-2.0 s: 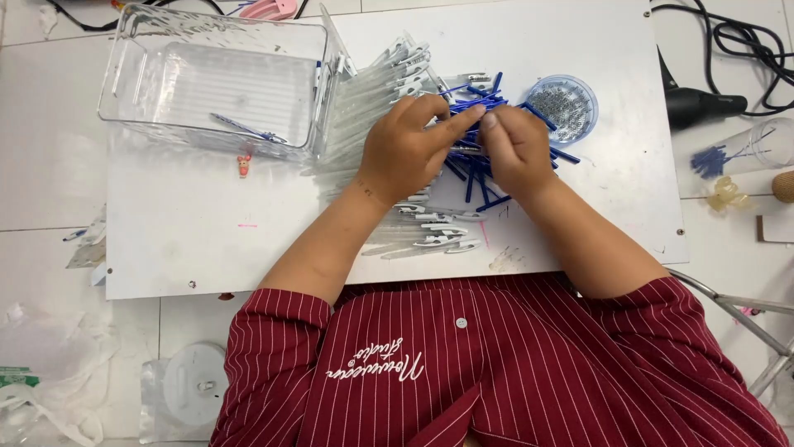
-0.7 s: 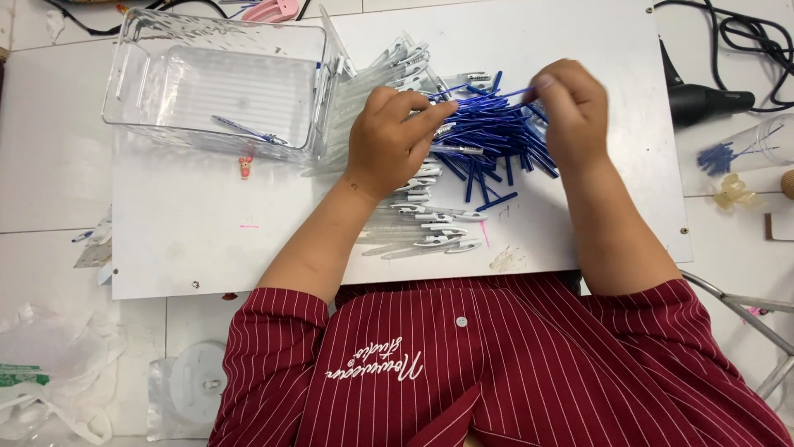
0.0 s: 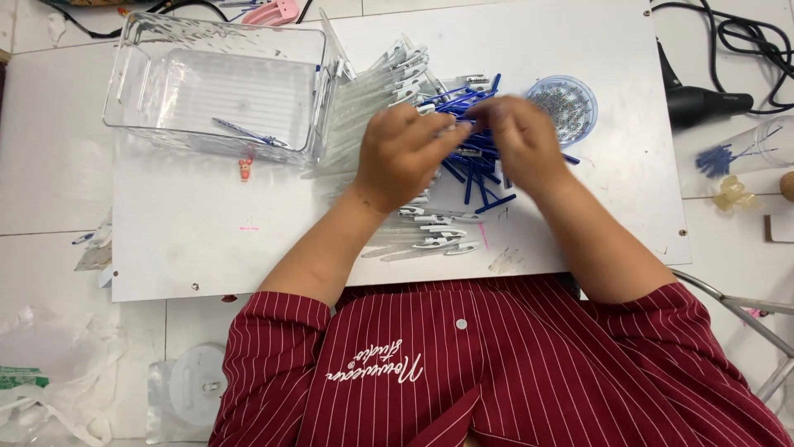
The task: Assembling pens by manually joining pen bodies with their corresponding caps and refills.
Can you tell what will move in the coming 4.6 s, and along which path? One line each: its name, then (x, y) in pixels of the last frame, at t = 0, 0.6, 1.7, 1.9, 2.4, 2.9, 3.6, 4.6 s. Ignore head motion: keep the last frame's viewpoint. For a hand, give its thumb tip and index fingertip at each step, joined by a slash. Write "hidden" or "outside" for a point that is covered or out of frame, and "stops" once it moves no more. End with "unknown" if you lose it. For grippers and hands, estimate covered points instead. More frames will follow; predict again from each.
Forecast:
clear pen with blue refill: (248, 132) (248, 132) (248, 132) (248, 132) (242, 136) (240, 114) (371, 124) (352, 128)
clear pen with white clip: (256, 137) (256, 137) hidden hidden (250, 139) (247, 116) (442, 142) (450, 147)
left hand: (449, 133)/(463, 126) (464, 147)/(460, 158) (277, 71)/(280, 50) (261, 129)/(264, 100) (300, 120)/(270, 135) (281, 78)/(266, 120) (476, 139)/(459, 116) (462, 150)/(443, 150)
right hand: (493, 105)/(468, 112) (474, 121)/(446, 130) (560, 70)/(568, 72) (556, 77)/(559, 82) (535, 80)/(547, 96) (546, 73)/(573, 99) (451, 158)/(447, 141) (473, 141)/(472, 152)

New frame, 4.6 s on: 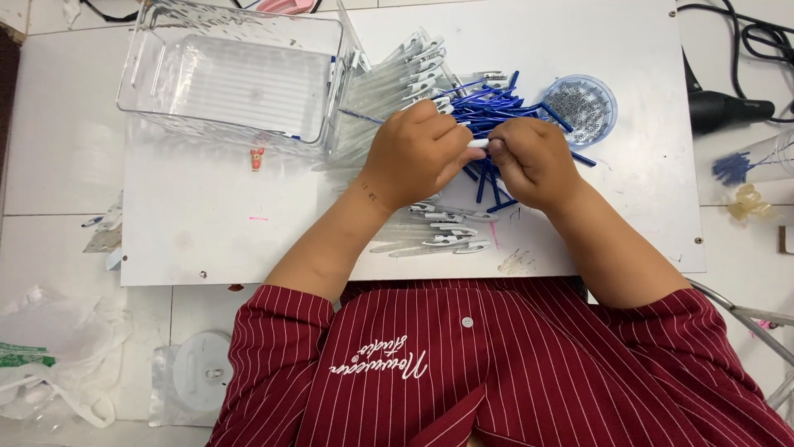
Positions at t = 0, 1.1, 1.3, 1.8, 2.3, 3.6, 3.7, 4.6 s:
clear pen with blue refill: (375, 120) (368, 126) (370, 126) (366, 128) (363, 131) (378, 124) (377, 124) (360, 139)
clear pen with white clip: (469, 144) (445, 125) (458, 124) (442, 121) (439, 113) (449, 112) (449, 112) (439, 124)
blue ink refill: hidden hidden (505, 124) (547, 84) (519, 99) hidden hidden hidden
left hand: (479, 148)/(459, 147) (462, 126)/(487, 110) (463, 130)/(494, 118) (463, 125)/(484, 113) (457, 124)/(480, 94) (493, 142)/(489, 150) (491, 140)/(494, 146) (463, 132)/(475, 106)
right hand: (490, 139)/(487, 150) (502, 129)/(503, 98) (501, 129)/(504, 132) (597, 73)/(585, 100) (529, 93)/(535, 105) (508, 109)/(487, 158) (511, 108)/(484, 158) (559, 81)/(567, 95)

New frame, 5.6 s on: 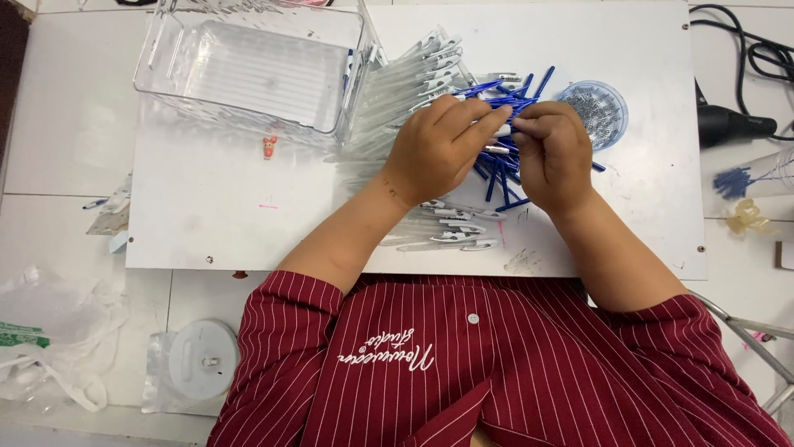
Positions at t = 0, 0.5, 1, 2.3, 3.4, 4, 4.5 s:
clear pen with blue refill: (469, 127) (474, 128) (452, 111) (461, 114) (366, 24) (392, 98) (392, 98)
clear pen with blue tip: (345, 87) (345, 87) (345, 87) (345, 87) hidden hidden outside
left hand: (493, 134)/(512, 109) (486, 129)/(515, 118) (458, 105)/(500, 93) (467, 110)/(506, 102) (412, 55)/(419, 40) (320, 83)/(324, 83) (336, 26)/(347, 21)
right hand: (519, 124)/(517, 126) (525, 124)/(516, 134) (562, 91)/(553, 103) (523, 110)/(528, 92) (586, 103)/(592, 94) (586, 93)/(586, 92) (591, 76)/(593, 77)

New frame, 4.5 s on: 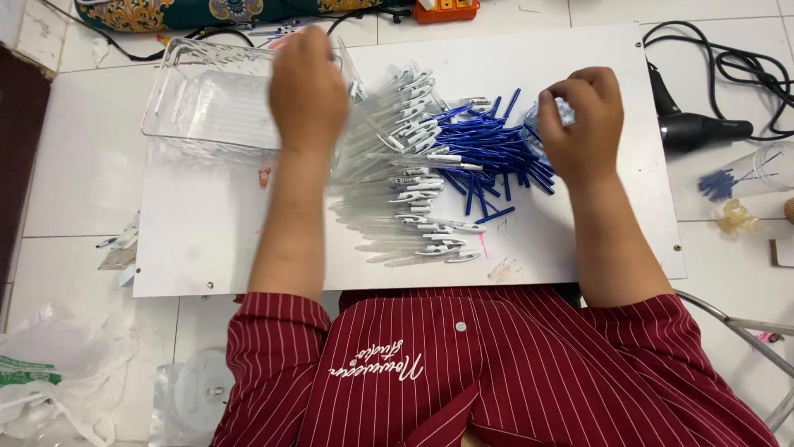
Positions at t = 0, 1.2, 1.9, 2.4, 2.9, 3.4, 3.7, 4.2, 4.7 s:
clear pen with blue tip: (310, 43) (531, 237) (439, 138) (443, 147) (450, 157) (421, 134) (427, 141) (422, 140) (434, 152)
left hand: (316, 66)/(326, 61) (508, 254)/(529, 250) (433, 149)/(454, 135) (452, 155)/(463, 144) (459, 158)/(464, 148) (428, 139)/(448, 126) (444, 146)/(459, 135) (445, 145)/(453, 137) (450, 148)/(465, 141)
right hand: (548, 93)/(549, 94) (588, 67)/(587, 59) (487, 125)/(477, 123) (473, 137)/(468, 133) (473, 142)/(473, 156) (521, 105)/(523, 126) (477, 144)/(481, 125) (517, 110)/(518, 118) (494, 120)/(485, 118)

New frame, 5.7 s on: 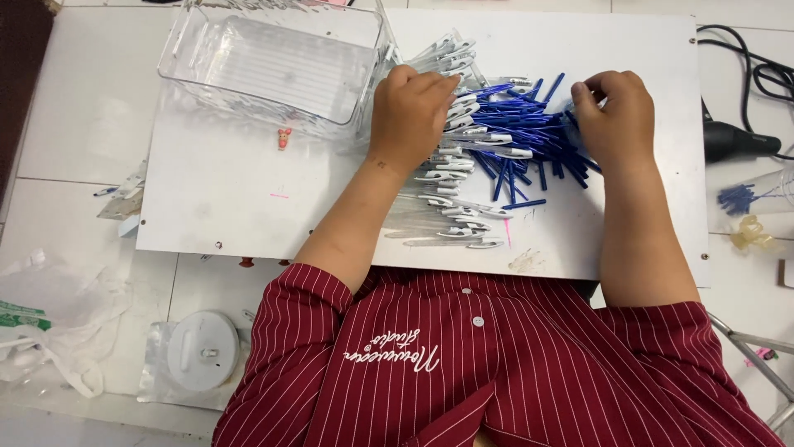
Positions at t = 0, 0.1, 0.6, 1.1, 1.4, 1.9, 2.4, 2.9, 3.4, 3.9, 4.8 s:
clear pen with blue tip: (285, 108) (285, 108) (297, 65) (311, 11) (486, 97) (499, 119) (471, 92) (488, 104) (464, 82) (488, 111) (482, 114)
left hand: (450, 93)/(457, 79) (447, 88)/(455, 72) (287, 100)/(274, 109) (310, 7)/(304, 24) (498, 106)/(514, 101) (507, 123)/(515, 123) (461, 95)/(507, 78) (504, 118)/(518, 124) (504, 117)/(515, 126) (492, 105)/(515, 113) (507, 114)/(518, 122)
right hand: (580, 87)/(580, 94) (577, 91)/(575, 95) (577, 96)/(575, 96) (596, 75)/(591, 77) (536, 113)/(534, 102) (520, 123)/(518, 153) (550, 112)/(543, 105) (505, 135)/(509, 131) (511, 127)/(510, 123) (525, 122)/(518, 119) (551, 96)/(537, 94)

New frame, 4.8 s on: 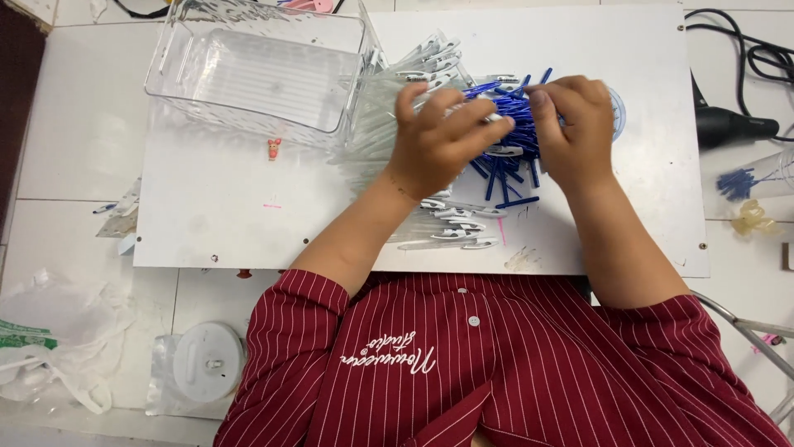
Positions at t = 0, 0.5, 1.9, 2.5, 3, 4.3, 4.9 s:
clear pen with blue tip: (465, 117) (484, 126) (461, 138) hidden hidden hidden hidden
left hand: (493, 115)/(505, 121) (509, 135)/(515, 144) (416, 151)/(428, 136) (445, 73)/(436, 42) (417, 40)/(386, 43) (399, 67)/(404, 62) (467, 108)/(479, 84)
right hand: (537, 93)/(524, 91) (531, 102)/(499, 114) (572, 192)/(579, 186) (577, 104)/(589, 105) (624, 88)/(621, 102) (588, 134)/(589, 126) (593, 133)/(591, 122)

